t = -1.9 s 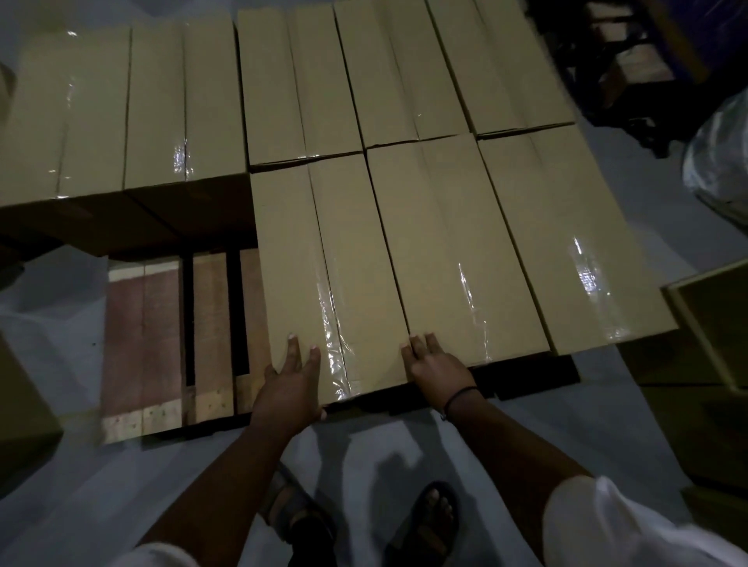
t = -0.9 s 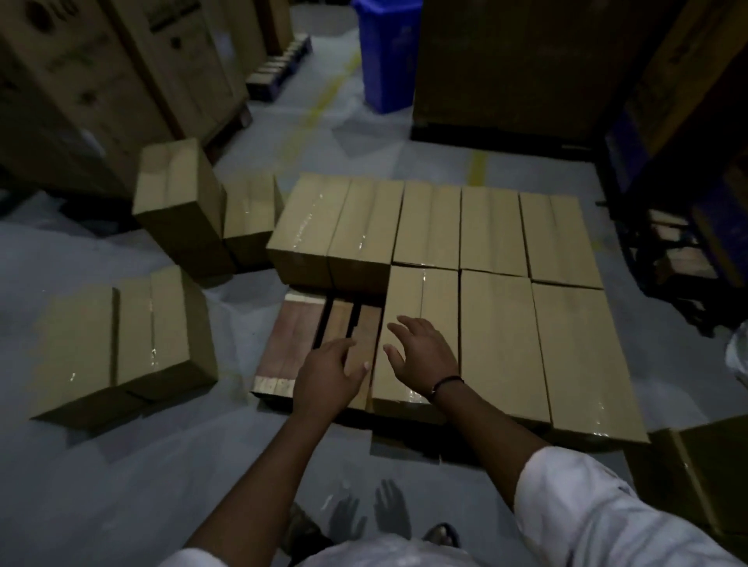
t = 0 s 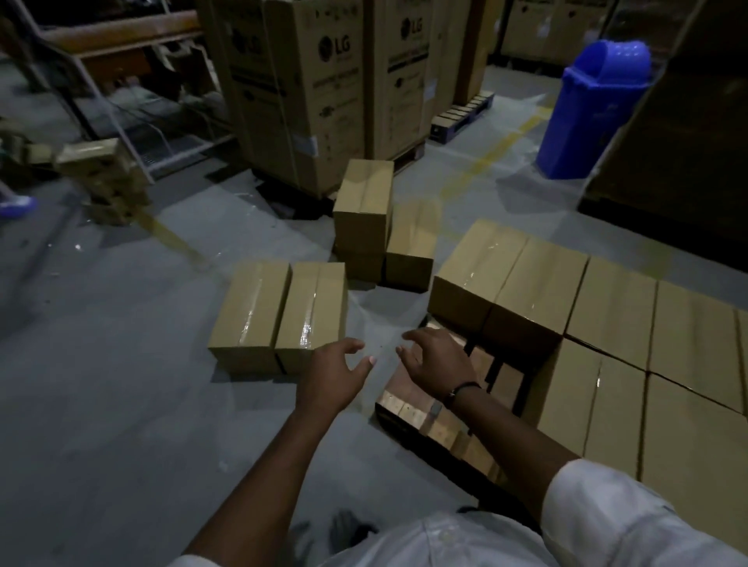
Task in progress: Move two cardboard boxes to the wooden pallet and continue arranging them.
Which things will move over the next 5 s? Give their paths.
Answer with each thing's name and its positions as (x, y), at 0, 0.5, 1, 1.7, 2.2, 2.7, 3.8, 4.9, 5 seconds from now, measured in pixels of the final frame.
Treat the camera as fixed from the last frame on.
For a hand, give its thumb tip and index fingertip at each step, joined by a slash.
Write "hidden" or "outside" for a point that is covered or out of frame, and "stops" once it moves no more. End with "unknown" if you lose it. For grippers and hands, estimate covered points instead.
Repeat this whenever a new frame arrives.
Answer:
taped brown cardboard box: (313, 313) (313, 313) (313, 313) (313, 313) (313, 313) (313, 313) (316, 313) (329, 270) (335, 271)
left hand: (372, 355)/(361, 340) (308, 349)/(299, 342) (286, 295)/(280, 296) (285, 268)/(280, 268) (252, 255)/(251, 257) (262, 270)/(260, 273) (304, 307)/(301, 297) (316, 250)/(317, 237) (321, 248)/(324, 233)
right hand: (399, 346)/(405, 334) (338, 325)/(343, 316) (324, 272)/(330, 269) (325, 255)/(332, 256) (293, 246)/(302, 249) (300, 264)/(311, 267) (314, 310)/(327, 297) (326, 249)/(350, 246) (331, 245)/(357, 243)

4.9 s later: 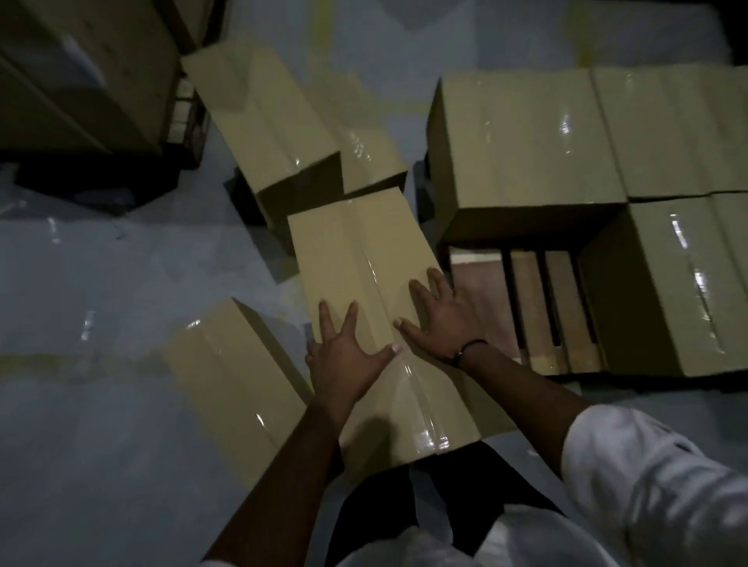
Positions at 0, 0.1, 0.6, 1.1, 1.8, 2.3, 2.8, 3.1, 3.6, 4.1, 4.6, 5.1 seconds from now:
taped brown cardboard box: (383, 321) (413, 328) (587, 366) (682, 367) (667, 327) (691, 324) (677, 312) (643, 309) (621, 299) (607, 294) stops
left hand: (404, 344)/(354, 301) (432, 350)/(381, 298) (663, 420)/(596, 332) outside/(710, 320) (744, 354)/(670, 274) outside/(698, 278) (729, 333)/(676, 282) (681, 334)/(642, 287) (651, 324)/(621, 286) (631, 324)/(608, 286) (623, 325)/(601, 287) (628, 341)/(605, 300)
right hand: (402, 320)/(419, 280) (430, 323)/(450, 281) (647, 376)/(672, 326) outside (728, 318)/outside (747, 325)/outside (729, 312)/(730, 278) (683, 314)/(683, 287) (653, 308)/(655, 286) (641, 304)/(645, 284) (637, 309)/(641, 283) (664, 366)/(663, 327)

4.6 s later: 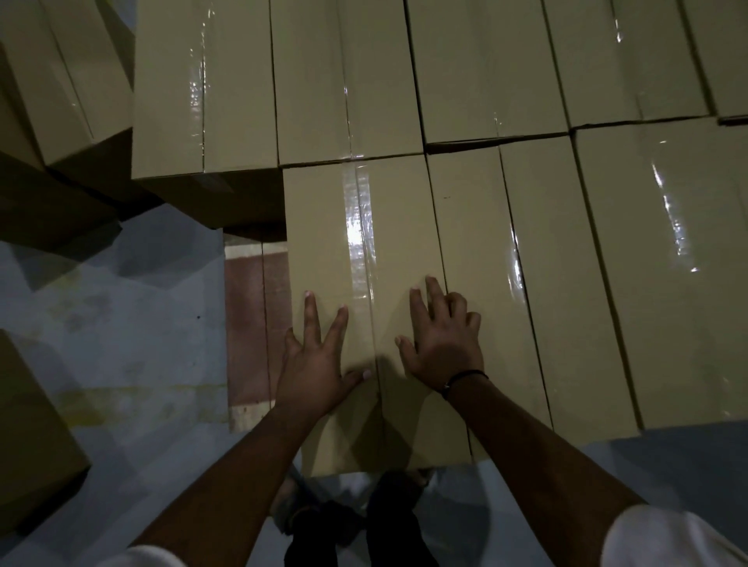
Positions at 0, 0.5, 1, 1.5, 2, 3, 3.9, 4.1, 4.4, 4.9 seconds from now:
taped brown cardboard box: (373, 310) (371, 298) (375, 280) (377, 277) (375, 279) (383, 245) stops
left hand: (371, 372)/(342, 306) (375, 400)/(333, 333) (354, 481)/(336, 388) (339, 487)/(334, 401) (337, 478)/(332, 399) unknown
right hand: (402, 341)/(420, 294) (429, 444)/(438, 374) (472, 450)/(448, 396) (465, 448)/(450, 393) (469, 442)/(449, 392) outside unknown

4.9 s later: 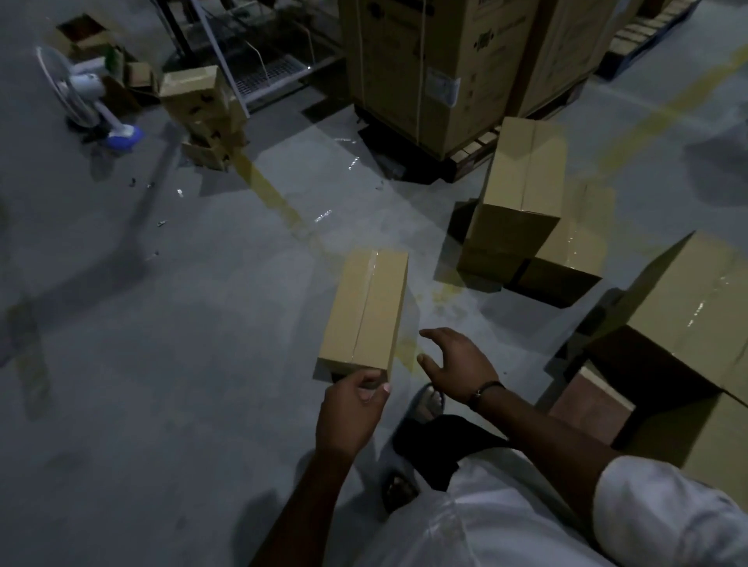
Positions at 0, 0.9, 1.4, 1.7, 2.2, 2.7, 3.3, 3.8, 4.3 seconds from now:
taped brown cardboard box: (365, 311) (365, 311) (365, 311) (367, 324) (376, 314) (423, 305) (527, 410) (584, 434) (601, 429)
left hand: (387, 385)/(379, 376) (349, 250)/(346, 249) (358, 272)/(357, 268) (359, 302)/(360, 284) (372, 292)/(369, 270) (413, 278)/(423, 249) (532, 393)/(552, 348) (596, 429)/(612, 383) (618, 431)/(626, 388)
right hand: (420, 354)/(422, 330) (390, 255)/(399, 248) (383, 284)/(394, 277) (377, 303)/(391, 287) (377, 285)/(398, 273) (429, 270)/(460, 266) (559, 381)/(604, 390) (622, 416)/(666, 425) (644, 420)/(680, 424)

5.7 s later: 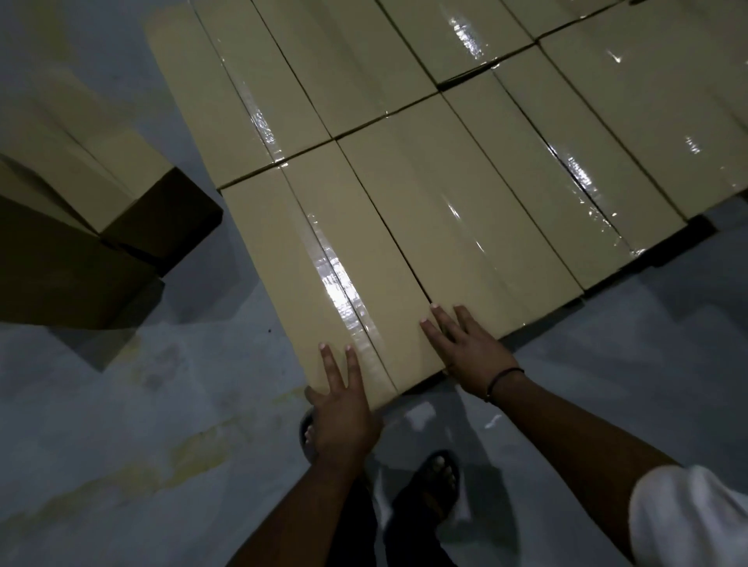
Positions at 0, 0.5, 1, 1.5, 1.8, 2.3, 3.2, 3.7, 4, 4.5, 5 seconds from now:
taped brown cardboard box: (330, 269) (330, 270) (212, 169) stops
taped brown cardboard box: (35, 251) (35, 251) (35, 251) (35, 251) (35, 251) (35, 251) (35, 251) (35, 251) (35, 251) outside outside
left hand: (380, 412)/(348, 346) (379, 413)/(352, 349) (373, 378)/(320, 321) outside unknown
right hand: (450, 366)/(428, 317) (463, 374)/(438, 328) (400, 343)/(405, 276) (177, 437)/(229, 240) unknown

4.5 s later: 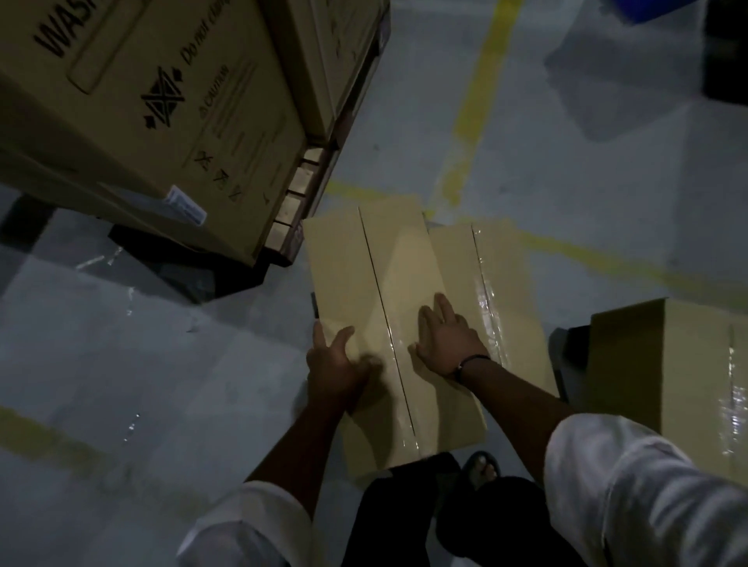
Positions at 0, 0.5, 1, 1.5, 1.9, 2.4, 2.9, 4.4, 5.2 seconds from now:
taped brown cardboard box: (388, 327) (423, 349) (686, 368) outside outside outside outside outside outside
left hand: (379, 361)/(353, 330) (444, 375)/(402, 334) outside outside outside outside outside outside outside
right hand: (413, 344)/(426, 305) (450, 349)/(477, 300) outside outside outside outside outside outside outside

